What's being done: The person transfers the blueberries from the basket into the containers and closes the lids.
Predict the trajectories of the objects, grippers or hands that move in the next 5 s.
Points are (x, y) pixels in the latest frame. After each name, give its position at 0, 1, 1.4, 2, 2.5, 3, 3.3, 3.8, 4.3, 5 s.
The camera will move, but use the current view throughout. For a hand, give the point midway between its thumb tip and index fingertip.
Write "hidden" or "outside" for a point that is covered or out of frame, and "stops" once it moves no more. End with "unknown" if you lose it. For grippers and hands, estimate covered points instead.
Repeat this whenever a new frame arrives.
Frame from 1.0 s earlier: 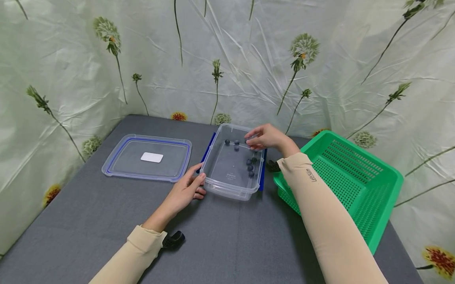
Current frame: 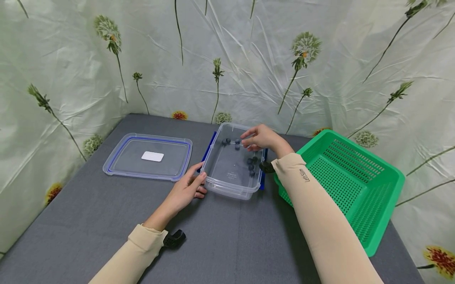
left hand: (202, 169) (181, 164) (154, 159) (131, 162) (129, 166) (130, 167) (132, 168) (131, 168) (129, 167) (114, 170)
right hand: (240, 140) (212, 135) (182, 147) (168, 145) (166, 147) (163, 158) (167, 149) (169, 150) (174, 149) (174, 155)

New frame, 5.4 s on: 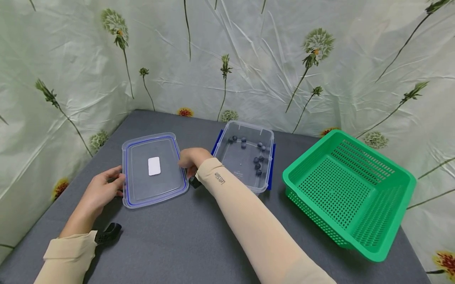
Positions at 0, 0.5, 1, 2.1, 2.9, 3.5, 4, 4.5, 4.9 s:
clear plastic lid with blue seal: (154, 169) (155, 166) (164, 155) (240, 162) (260, 163) (257, 160) (259, 145) (261, 137) (256, 146)
left hand: (118, 171) (118, 171) (126, 157) (201, 151) (219, 155) (220, 147) (219, 138) (217, 131) (222, 134)
right hand: (179, 167) (177, 155) (189, 140) (276, 157) (293, 164) (291, 159) (292, 152) (291, 149) (286, 149)

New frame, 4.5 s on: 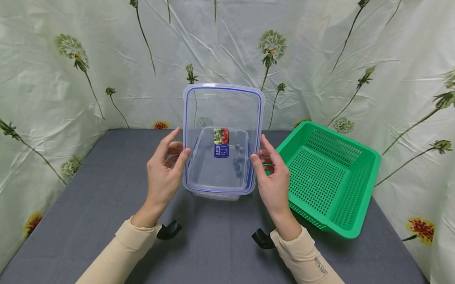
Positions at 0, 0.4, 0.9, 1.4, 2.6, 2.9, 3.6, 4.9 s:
clear plastic lid with blue seal: (222, 140) (220, 149) (219, 151) (219, 152) (206, 165) stops
clear plastic container with blue latches: (218, 166) (218, 166) (218, 166) (218, 166) (206, 175) stops
left hand: (181, 139) (189, 141) (193, 143) (195, 144) (179, 161) (176, 162) (172, 175) (173, 170)
right hand: (254, 147) (252, 148) (245, 148) (242, 148) (228, 158) (232, 162) (232, 173) (233, 169)

